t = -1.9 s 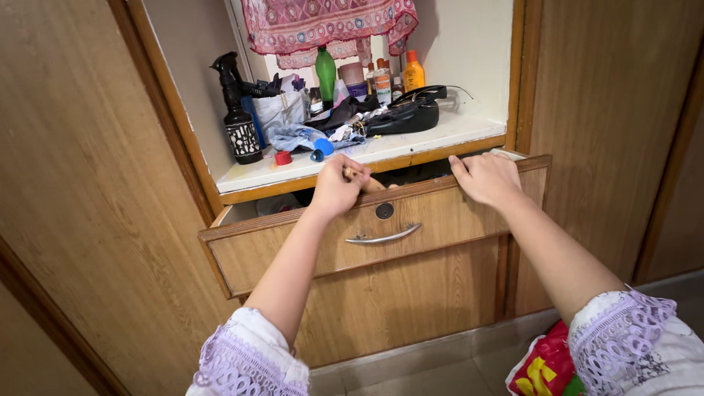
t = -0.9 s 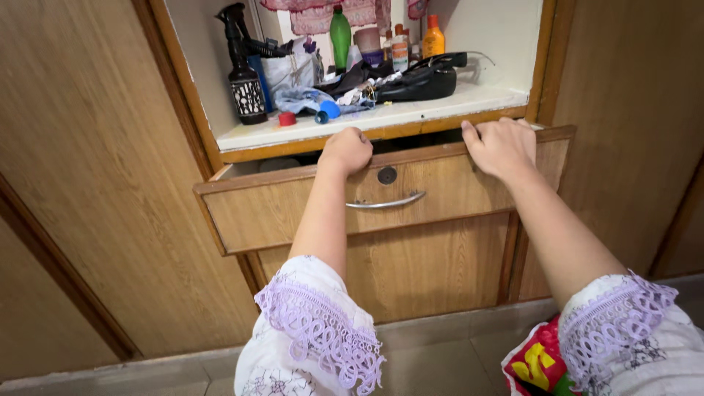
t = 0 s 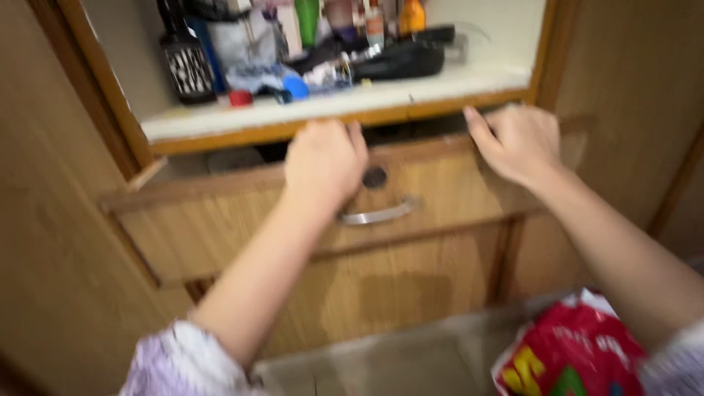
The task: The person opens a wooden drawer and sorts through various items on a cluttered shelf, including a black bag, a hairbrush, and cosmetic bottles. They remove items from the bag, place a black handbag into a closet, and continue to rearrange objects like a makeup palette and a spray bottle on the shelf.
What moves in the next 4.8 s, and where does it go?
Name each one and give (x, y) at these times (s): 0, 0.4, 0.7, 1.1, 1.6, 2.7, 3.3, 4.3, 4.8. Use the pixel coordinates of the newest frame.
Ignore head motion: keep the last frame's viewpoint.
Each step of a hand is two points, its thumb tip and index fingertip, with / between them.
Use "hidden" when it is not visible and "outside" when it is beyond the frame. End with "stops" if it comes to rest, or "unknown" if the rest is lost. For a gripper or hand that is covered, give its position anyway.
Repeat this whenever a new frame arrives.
wooden drawer with metal handle: (372, 189) (332, 163) (270, 50) outside outside outside stops
wooden hairbrush: hidden (364, 137) (337, 115) (342, 160) (349, 161) (345, 139) (338, 119) stops
dark gray fabric bag: (328, 53) (328, 53) (328, 53) (328, 53) (328, 53) (328, 53) (328, 53) outside outside
left hand: (357, 124)/(340, 146) (345, 138)/(341, 143) (320, 142)/(323, 151) (315, 200)/(308, 205) (294, 188)/(302, 181) (310, 167)/(322, 160) (319, 167)/(314, 164) (297, 73)/(295, 70) outside
right hand: (467, 115)/(491, 144) (488, 121)/(498, 142) (466, 127)/(475, 140) (465, 160)/(472, 176) (460, 168)/(471, 184) (452, 171)/(468, 175) (347, 55)/(370, 49) outside outside

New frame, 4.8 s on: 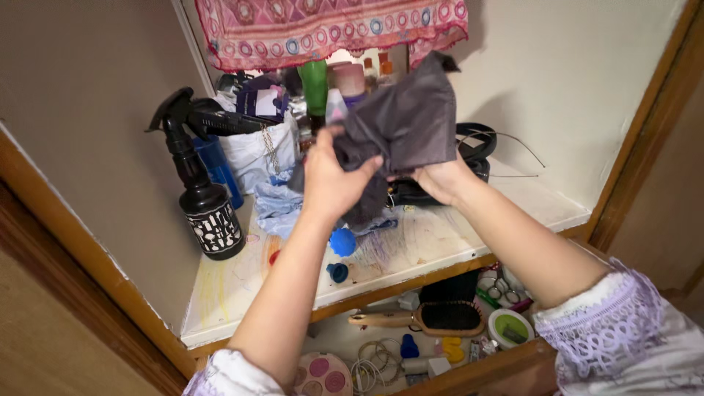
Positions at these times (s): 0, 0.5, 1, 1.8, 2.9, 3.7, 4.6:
dark gray fabric bag: (396, 130) (365, 149) (340, 144) (368, 188) (383, 159) (398, 137) (407, 161)
white folded tissue paper: hidden hidden hidden hidden hidden (399, 165) (418, 170)
left hand: (380, 161)/(338, 127) (340, 170)/(313, 124) (268, 166)/(256, 130) (336, 173)/(334, 153) (365, 166)/(364, 138) (398, 195)/(390, 113) (400, 223)/(372, 161)
right hand: (419, 127)/(397, 122) (383, 176)/(381, 149) (431, 127)/(438, 126) (371, 190)/(374, 181) (435, 159)/(416, 141) (414, 173)/(446, 116) (443, 198)/(422, 159)

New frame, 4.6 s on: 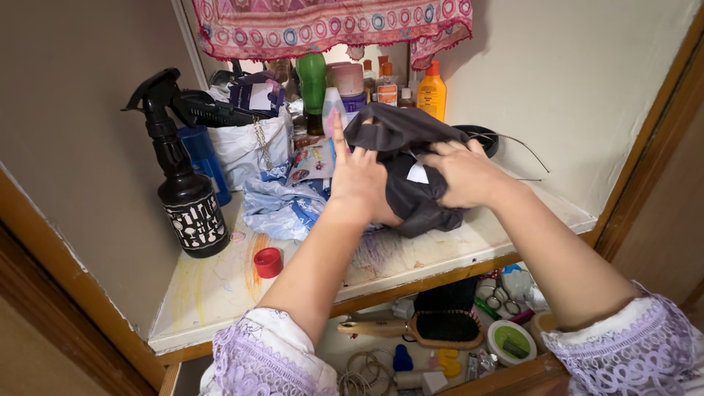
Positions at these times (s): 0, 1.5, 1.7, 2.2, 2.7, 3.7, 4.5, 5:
dark gray fabric bag: (405, 165) (415, 174) (424, 184) (414, 153) (444, 122) (494, 169) (465, 186) (487, 196)
white folded tissue paper: (418, 174) (427, 120) (418, 132) hidden hidden hidden hidden hidden
left hand: (397, 228)/(371, 162) (408, 238)/(367, 167) (428, 238)/(384, 187) (392, 146)/(392, 89) (404, 156)/(425, 93) (424, 168)/(405, 177) (380, 129)/(374, 127) (377, 156)/(380, 132)
right hand: (442, 204)/(422, 163) (443, 122)/(442, 126) (433, 133)/(435, 128) (400, 188)/(386, 178) (411, 185)/(424, 128) (490, 167)/(464, 166) (458, 164)/(434, 169) (484, 182)/(456, 186)

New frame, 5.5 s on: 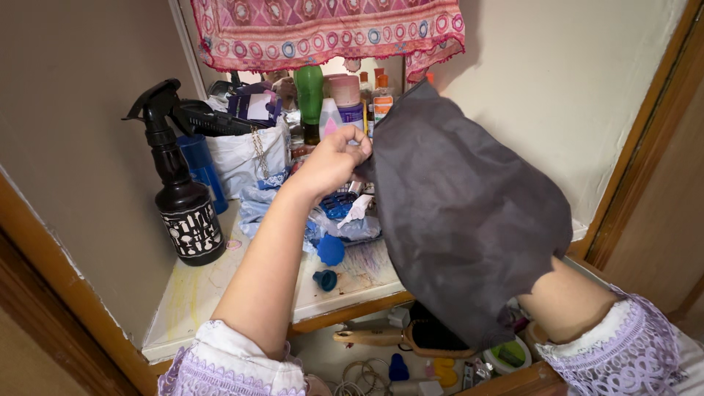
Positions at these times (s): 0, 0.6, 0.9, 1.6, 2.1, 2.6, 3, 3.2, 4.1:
dark gray fabric bag: (464, 209) (454, 224) (453, 222) (408, 207) (379, 176) (374, 188) (352, 198) (353, 196) (359, 223)
white folded tissue paper: hidden hidden hidden hidden hidden (390, 189) (379, 207) (388, 210) (398, 186)
left hand: (366, 154)/(368, 154) (385, 181)/(382, 173) (377, 180)/(381, 172) (397, 167)/(387, 158) (420, 238)/(412, 198) (345, 206)/(346, 159) (322, 226)/(325, 163) (318, 224)/(323, 161) (353, 201)/(348, 189)
right hand: (440, 174)/(417, 180) (449, 189)/(426, 197) (446, 193)/(423, 201) (394, 150)/(378, 167) (423, 146)/(406, 155) (385, 196)/(377, 189) (387, 227)/(351, 195) (395, 227)/(360, 214) (405, 180)/(380, 170)

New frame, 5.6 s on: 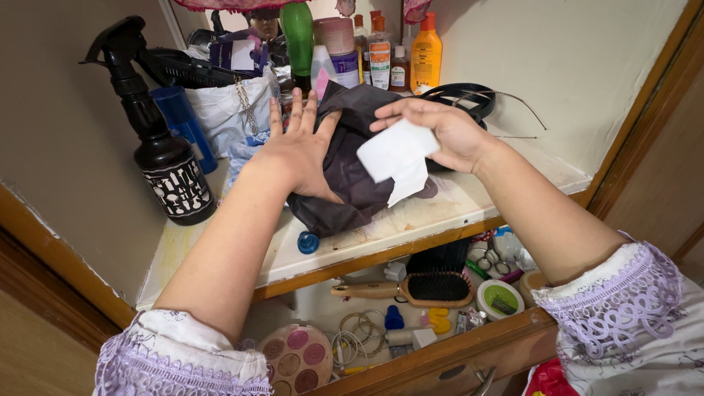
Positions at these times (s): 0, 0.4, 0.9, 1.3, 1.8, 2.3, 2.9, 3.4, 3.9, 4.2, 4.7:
dark gray fabric bag: (350, 160) (347, 153) (341, 122) (323, 80) (289, 85) (280, 84) (177, 100) (213, 141) (230, 148) stops
white folded tissue paper: (398, 157) (404, 190) (396, 135) (455, 78) (533, 131) (543, 170) (547, 176) stops
small tube with white cap: hidden hidden hidden hidden (365, 129) (365, 129) (365, 129) (352, 141) (358, 111) (357, 119) (364, 40)
left hand: (339, 210)/(331, 107) (331, 202)/(322, 95) (322, 171)/(311, 61) (263, 73)/outside (256, 53)/outside (229, 43)/outside (132, 91)/(4, 49) (202, 122)/(89, 66) (193, 142)/(128, 67) (193, 151)/(135, 73) (198, 141)/(128, 69)
right hand: (407, 110)/(380, 113) (412, 201)/(378, 173) (403, 138)/(395, 110) (459, 82)/(462, 51) (561, 138)/(532, 117) (507, 168)/(525, 158) (387, 146)/(394, 128) (360, 153)/(340, 144) (350, 98)/(350, 86) (364, 131)/(343, 102) (371, 49)/(364, 12)

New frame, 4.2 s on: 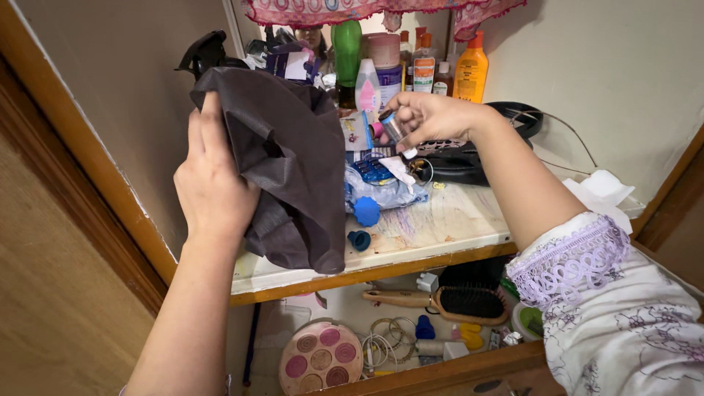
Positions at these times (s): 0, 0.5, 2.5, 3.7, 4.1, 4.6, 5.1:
dark gray fabric bag: (284, 163) (283, 161) (272, 170) (281, 163) (297, 187) (304, 215) (307, 217)
small tube with white cap: (397, 133) (409, 59) hidden hidden hidden hidden hidden
blue plastic hair clip: (373, 171) (373, 171) (373, 171) (376, 154) (375, 217) (386, 332) (390, 349)
left hand: (248, 161)/(209, 92) (253, 152)/(204, 89) (249, 177)/(215, 151) (280, 158)/(205, 118) (274, 173)/(211, 134) (258, 196)/(231, 167) (266, 198)/(229, 167)
right hand: (402, 144)/(383, 116) (414, 67)/(408, 32) (428, 185)/(433, 176) (382, 156)/(377, 146) (409, 219)/(387, 218) (423, 345)/(408, 328) (430, 382)/(420, 367)

